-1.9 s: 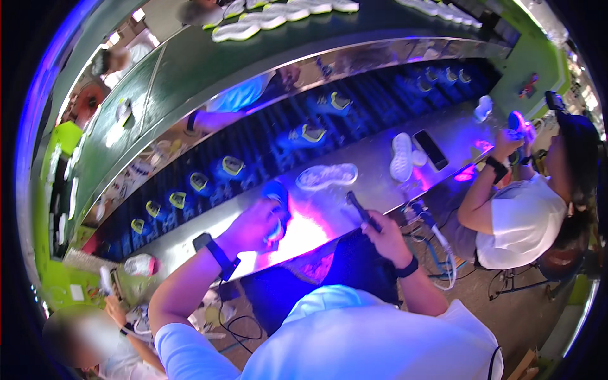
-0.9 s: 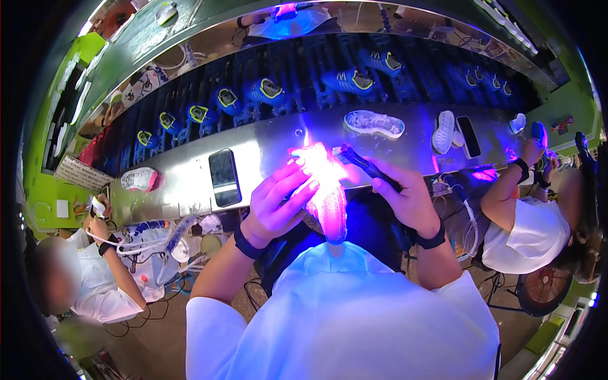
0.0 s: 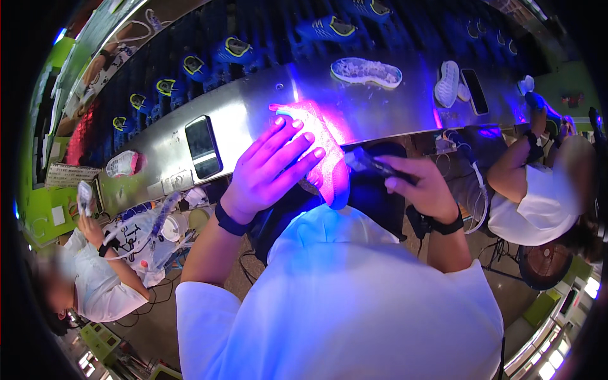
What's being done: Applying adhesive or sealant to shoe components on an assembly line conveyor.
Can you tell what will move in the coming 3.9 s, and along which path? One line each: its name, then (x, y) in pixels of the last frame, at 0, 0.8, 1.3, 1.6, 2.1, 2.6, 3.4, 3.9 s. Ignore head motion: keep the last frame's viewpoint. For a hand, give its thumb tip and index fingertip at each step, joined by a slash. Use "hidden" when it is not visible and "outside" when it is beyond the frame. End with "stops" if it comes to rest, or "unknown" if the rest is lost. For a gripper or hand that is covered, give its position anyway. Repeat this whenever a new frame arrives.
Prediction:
black-handled brush: (378, 167) (374, 161) (369, 148) (366, 139) (365, 134) (359, 143) (376, 141) (360, 126)
blue shoe with yellow-green collar: (318, 152) (316, 143) (305, 148) (307, 152) (317, 153) (313, 153) (311, 135) (310, 142)
left hand: (304, 166)/(321, 150) (302, 161)/(311, 125) (294, 167)/(298, 131) (309, 180)/(303, 134) (321, 173)/(309, 143) (311, 159)/(312, 151) (300, 124)/(311, 139) (288, 135)/(321, 138)
right hand: (387, 183)/(377, 158) (382, 180)/(372, 156) (383, 163)/(371, 139) (371, 157)/(362, 132) (376, 148)/(365, 125) (368, 158)/(358, 135) (389, 157)/(379, 129) (379, 140)/(363, 116)

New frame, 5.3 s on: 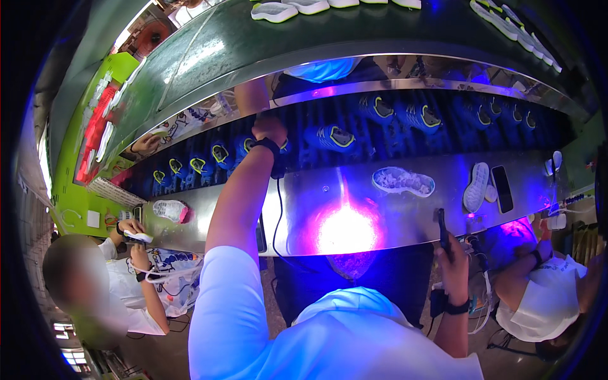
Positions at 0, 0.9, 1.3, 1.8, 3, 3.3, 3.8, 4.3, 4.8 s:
black-handled brush: (443, 231) (420, 203) (422, 203) (422, 199) (391, 248) (397, 259) (415, 267) (417, 258) (414, 255)
blue shoe with yellow-green collar: (277, 139) hidden hidden hidden (263, 159) stops
blue shoe with yellow-green collar: (331, 139) (317, 133) (307, 139) (296, 146) stops
blue shoe with yellow-green collar: (376, 108) (376, 108) (392, 105) (379, 187) (339, 305) (350, 299) (373, 284) (372, 272) (361, 255)
left hand: (290, 126)/(279, 122) (306, 132)/(319, 125) (361, 108)/(375, 90) (333, 183)/(354, 177) (339, 282)/(349, 278) (344, 281)/(357, 276) (353, 262)/(370, 256) (352, 259)/(369, 242) (349, 253)/(358, 228)
right hand: (440, 249)/(445, 231) (418, 220)/(423, 202) (418, 220)/(422, 206) (419, 218)/(422, 207) (398, 263)/(398, 240) (401, 275)/(399, 254) (420, 281)/(417, 261) (420, 274)/(418, 253) (414, 270)/(414, 251)

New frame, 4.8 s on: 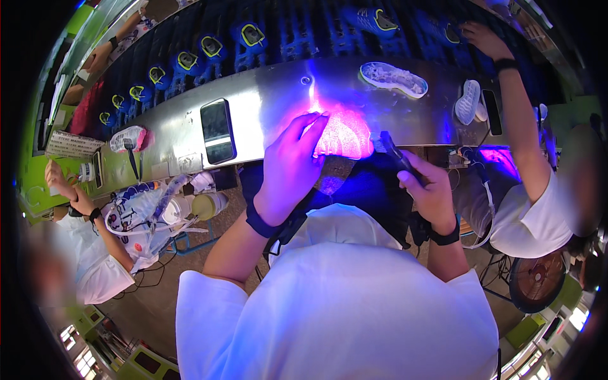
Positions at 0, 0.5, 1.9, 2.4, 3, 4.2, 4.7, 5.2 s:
black-handled brush: (399, 158) (393, 140) (387, 131) (385, 138) (405, 148) (395, 128) (393, 117) (389, 116)
blue shoe with yellow-green collar: (340, 134) (328, 142) (343, 133) (349, 129) (369, 121) (334, 132) (346, 127) (345, 124)
left hand: (317, 153)/(329, 116) (328, 171)/(325, 127) (348, 162)/(335, 136) (350, 151)/(344, 133) (351, 127)/(332, 117) (322, 116)/(337, 131) (319, 119)/(346, 137) (328, 125)/(350, 134)
right hand: (401, 176)/(398, 153) (397, 159)/(393, 133) (396, 148)/(390, 127) (391, 153)/(387, 130) (414, 163)/(408, 142) (411, 142)/(404, 123) (410, 133)/(403, 108) (396, 130)/(390, 109)

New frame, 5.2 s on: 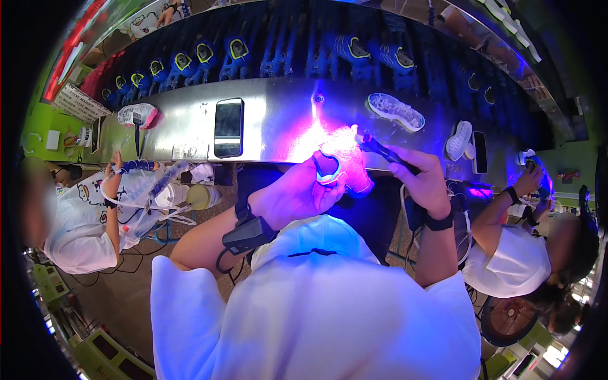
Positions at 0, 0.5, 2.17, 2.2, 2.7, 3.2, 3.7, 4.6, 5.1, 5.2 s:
black-handled brush: (387, 154) (386, 151) (401, 135) (401, 137) (409, 131) (419, 136) (422, 143) (395, 154) (402, 160) (402, 170)
blue shoe with yellow-green collar: (342, 163) (338, 147) (273, 48) stops
blue shoe with yellow-green collar: (349, 48) (349, 48) (312, 47) stops
blue shoe with yellow-green collar: (396, 57) (396, 57) (396, 57) (396, 57) (392, 58) (356, 121) (352, 130) (373, 175) (385, 167) (385, 160)
left hand: (328, 152)/(347, 165) (328, 126)/(346, 141) (325, 60)/(324, 31) (327, 61)/(328, 31) (364, 59)/(379, 51) (334, 122)/(344, 100) (351, 138)/(355, 113) (347, 171)/(364, 164) (357, 173)/(374, 167) (355, 167)/(373, 159)
right hand: (391, 168)/(389, 147) (388, 165)/(387, 147) (397, 152)/(402, 138) (396, 153)/(400, 139) (402, 146)/(405, 133) (414, 148)/(417, 137) (418, 160)/(422, 147) (397, 171)/(399, 151) (405, 177)/(404, 160) (406, 185)/(403, 167)

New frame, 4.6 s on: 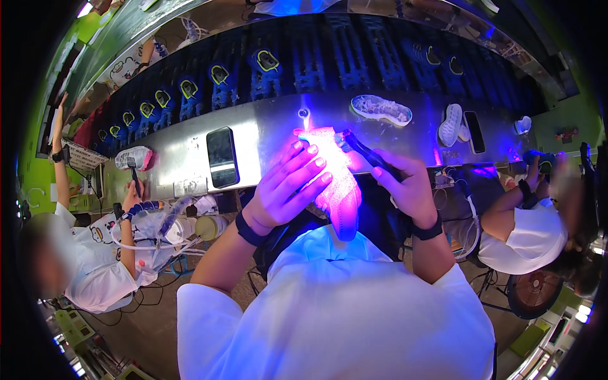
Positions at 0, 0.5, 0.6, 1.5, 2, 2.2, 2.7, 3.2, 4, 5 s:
black-handled brush: (369, 155) (379, 159) (381, 169) (384, 182) (384, 169) (382, 163) (382, 157) (377, 162) (392, 166) (379, 159)
blue shoe with yellow-green collar: (334, 185) (343, 176) (339, 170) (333, 161) (331, 166) (337, 170) (344, 171) (341, 171) (338, 154) (336, 166)
left hand: (317, 186)/(331, 175) (330, 185)/(345, 174) (327, 179)/(342, 166) (315, 174)/(326, 143) (320, 184)/(322, 151) (335, 195)/(329, 159) (348, 188)/(339, 177) (347, 179)/(341, 172) (337, 146)/(340, 157) (322, 163)/(350, 180)
right hand: (375, 173)/(372, 150) (386, 176)/(381, 158) (388, 185)/(382, 166) (385, 197)/(379, 182) (389, 182)/(385, 164) (386, 176)/(383, 159) (389, 171)/(385, 154) (383, 177)/(379, 163) (401, 179)/(399, 162) (384, 169)/(379, 151)

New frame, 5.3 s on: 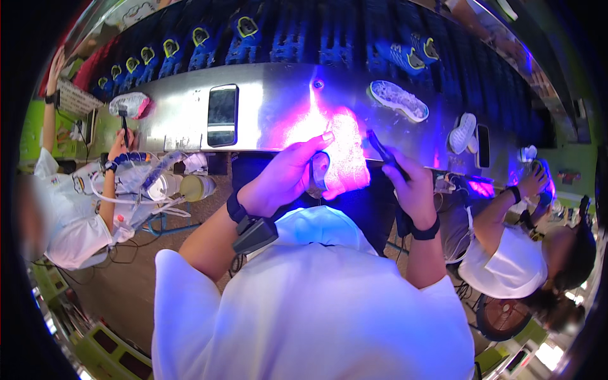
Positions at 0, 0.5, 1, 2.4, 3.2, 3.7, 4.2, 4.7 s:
black-handled brush: (385, 155) (406, 133) (399, 144) (415, 129) (412, 130) (410, 124) (417, 124) (423, 126)
blue shoe with yellow-green collar: (340, 155) (340, 136) (348, 133) hidden hidden hidden hidden hidden
blue shoe with yellow-green collar: (404, 58) (404, 58) (404, 58) (387, 60) (318, 35) hidden hidden hidden
blue shoe with yellow-green collar: (425, 48) (425, 48) (425, 48) (425, 48) (425, 48) (411, 41) (368, 104) (332, 107)
left hand: (324, 142)/(346, 140) (336, 162)/(330, 112) (347, 161)/(336, 111) (388, 55)/(398, 47) (320, 40)/(338, 30) (398, 46)/(413, 38) (338, 103)/(336, 93) (319, 112)/(311, 90)
right hand: (385, 170)/(390, 149) (407, 153)/(413, 129) (400, 160)/(404, 137) (405, 145)/(413, 131) (406, 145)/(411, 134) (403, 139)/(405, 132) (409, 140)/(412, 133) (417, 143)/(421, 132)

